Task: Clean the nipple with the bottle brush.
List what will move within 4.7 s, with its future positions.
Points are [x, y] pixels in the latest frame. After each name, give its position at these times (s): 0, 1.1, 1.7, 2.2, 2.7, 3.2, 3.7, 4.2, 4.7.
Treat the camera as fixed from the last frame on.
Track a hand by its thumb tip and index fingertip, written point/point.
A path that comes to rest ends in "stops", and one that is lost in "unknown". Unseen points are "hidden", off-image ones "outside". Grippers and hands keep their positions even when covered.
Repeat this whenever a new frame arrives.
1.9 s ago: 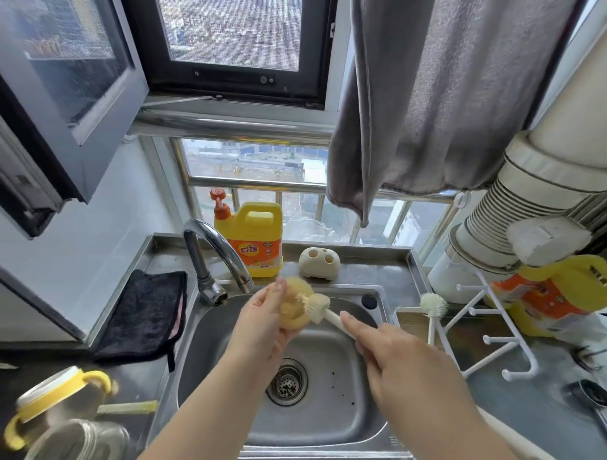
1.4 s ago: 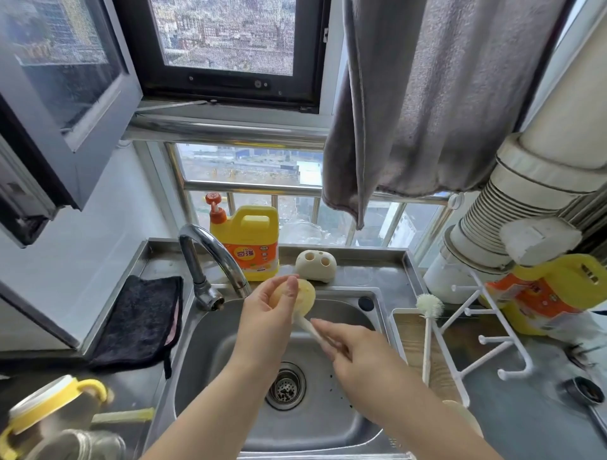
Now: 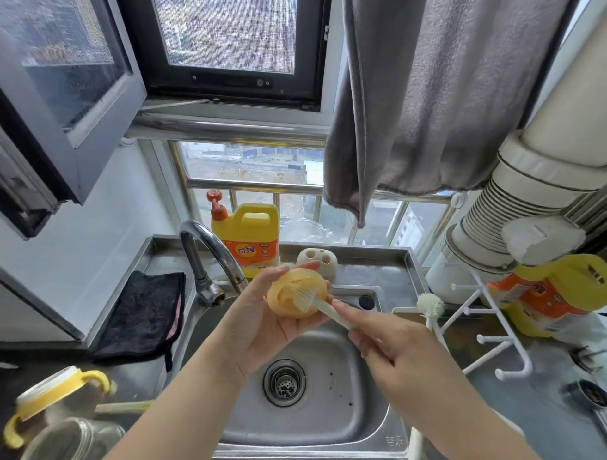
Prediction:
yellow silicone bottle nipple: [296, 292] [287, 285] [285, 277] [291, 271] [295, 275] [288, 283] [268, 314] [324, 321] [345, 319]
small white bottle brush: [340, 318] [323, 326] [323, 322] [308, 327] [324, 311] [311, 317] [308, 360] [423, 341] [412, 325]
left hand: [300, 268]/[324, 267] [291, 272]/[297, 255] [285, 257]/[294, 249] [290, 258]/[297, 244] [296, 259]/[302, 249] [288, 263]/[295, 256] [268, 296]/[273, 295] [327, 299]/[333, 306] [347, 299]/[354, 307]
right hand: [346, 331]/[320, 301] [337, 328]/[313, 289] [331, 324]/[314, 287] [311, 342]/[291, 298] [337, 316]/[319, 273] [328, 373]/[305, 323] [312, 370]/[295, 344] [415, 323]/[408, 307] [410, 318]/[412, 301]

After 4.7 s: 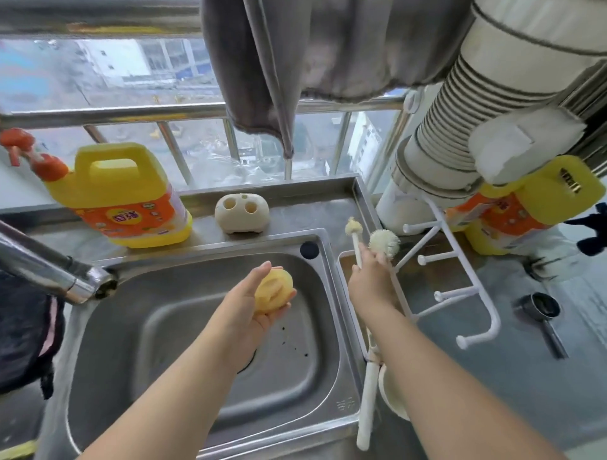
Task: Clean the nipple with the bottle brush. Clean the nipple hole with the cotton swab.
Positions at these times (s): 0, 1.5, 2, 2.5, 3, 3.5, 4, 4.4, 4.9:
yellow silicone bottle nipple: [273, 290] [330, 309] [328, 307] [279, 288] [156, 280] [134, 304] [114, 296] [144, 310] [135, 311]
thin swab stick: hidden [379, 336] [382, 300] [325, 297] [192, 326] [164, 336] [205, 326] [195, 297] [203, 301]
left hand: [272, 265]/[285, 272] [336, 284]/[339, 296] [334, 282]/[337, 293] [275, 266]/[277, 255] [111, 253]/[166, 251] [109, 301]/[100, 237] [98, 304]/[108, 247] [127, 335]/[136, 250] [80, 319]/[154, 282]
right hand: [359, 265]/[362, 242] [377, 308]/[382, 312] [375, 303]/[378, 304] [340, 308]/[339, 312] [233, 336]/[183, 299] [193, 345]/[150, 330] [202, 345]/[200, 386] [159, 279]/[162, 313] [181, 307]/[174, 334]

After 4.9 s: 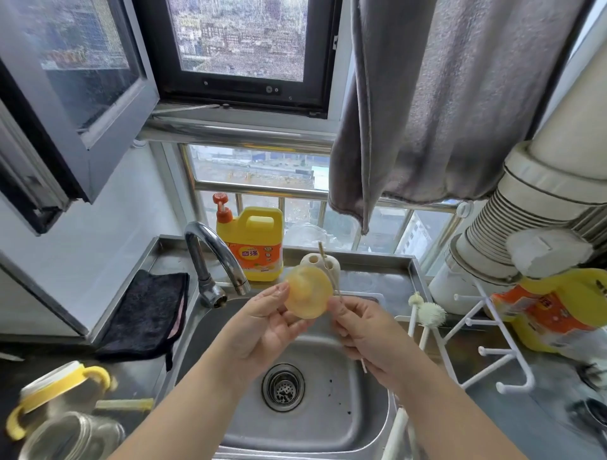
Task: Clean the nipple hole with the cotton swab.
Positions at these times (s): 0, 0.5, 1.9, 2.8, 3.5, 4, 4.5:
yellow silicone bottle nipple: [308, 291] [293, 282] [300, 282] [312, 286] [291, 281] [293, 283] [297, 285]
thin swab stick: [339, 296] [335, 308] [329, 302] [346, 300] [344, 297] [351, 302] [339, 316]
left hand: [303, 282]/[314, 281] [283, 275]/[297, 272] [292, 280]/[296, 278] [304, 290]/[315, 287] [276, 270]/[294, 267] [282, 253]/[303, 259] [275, 260]/[313, 265]
right hand: [329, 295]/[318, 312] [357, 315]/[328, 295] [350, 310]/[336, 318] [371, 308]/[357, 321] [361, 311]/[356, 325] [373, 326]/[342, 305] [369, 338]/[344, 337]

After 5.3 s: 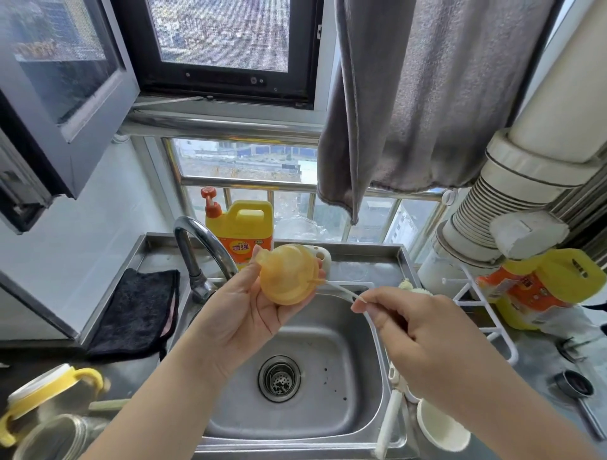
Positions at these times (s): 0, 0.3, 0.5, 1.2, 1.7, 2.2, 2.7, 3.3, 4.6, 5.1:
yellow silicone bottle nipple: [288, 274] [287, 272] [288, 272] [307, 281] [299, 277] [303, 281] [293, 294] [296, 303] [297, 306] [291, 272]
thin swab stick: [349, 293] [346, 292] [339, 294] [328, 304] [326, 303] [331, 303] [336, 284] [328, 292] [323, 296] [349, 276]
left hand: [263, 247]/[311, 252] [262, 249]/[296, 249] [273, 254]/[295, 248] [312, 282]/[316, 284] [299, 276]/[304, 273] [309, 280]/[309, 281] [299, 302]/[302, 296] [311, 308]/[309, 304] [314, 306]/[307, 309] [286, 272]/[294, 266]
right hand: [361, 305]/[346, 313] [364, 301]/[349, 298] [357, 306]/[342, 310] [326, 305]/[317, 328] [332, 308]/[317, 322] [336, 307]/[330, 327] [348, 282]/[339, 283] [345, 284]/[338, 296] [337, 291]/[328, 303] [356, 281]/[351, 288]

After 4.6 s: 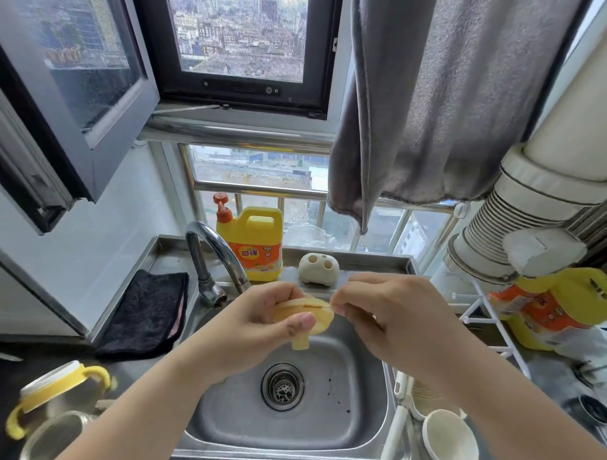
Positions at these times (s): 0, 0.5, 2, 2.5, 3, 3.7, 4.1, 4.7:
yellow silicone bottle nipple: [303, 317] [300, 283] [297, 294] [303, 312] [303, 308] [298, 291] [299, 307] [298, 292]
thin swab stick: [330, 307] [357, 289] [334, 290] [332, 304] [339, 308] [337, 289] [326, 304] [338, 297]
left hand: [321, 318]/[314, 320] [294, 284]/[302, 277] [300, 281]/[325, 270] [316, 323]/[326, 297] [317, 330]/[319, 290] [303, 298]/[317, 270] [322, 333]/[321, 307] [317, 304]/[315, 267]
right hand: [344, 304]/[335, 315] [364, 294]/[359, 301] [338, 301]/[331, 307] [334, 309]/[334, 317] [355, 312]/[349, 321] [333, 297]/[331, 308] [334, 307]/[332, 314] [353, 307]/[345, 311]

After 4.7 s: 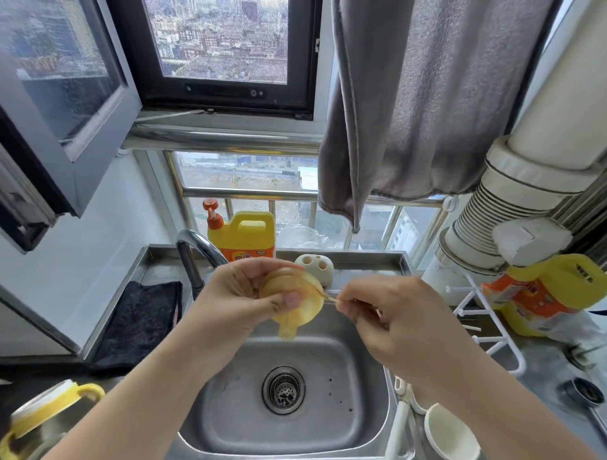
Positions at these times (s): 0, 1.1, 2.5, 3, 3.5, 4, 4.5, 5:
yellow silicone bottle nipple: [293, 298] [286, 290] [291, 280] [288, 262] [295, 284] [291, 251] [301, 257] [301, 282]
thin swab stick: [334, 300] [326, 294] [330, 281] [325, 281] [320, 285] [331, 271] [336, 267] [347, 293]
left hand: [313, 310]/[309, 271] [312, 325]/[304, 278] [298, 294]/[302, 264] [294, 266]/[303, 242] [328, 311]/[315, 291] [291, 255]/[300, 235] [307, 264]/[314, 239] [296, 252]/[328, 265]
right hand: [349, 308]/[341, 313] [324, 298]/[328, 314] [334, 292]/[335, 303] [324, 288]/[326, 301] [323, 290]/[319, 297] [334, 281]/[336, 296] [325, 273]/[319, 289] [311, 299]/[323, 311]

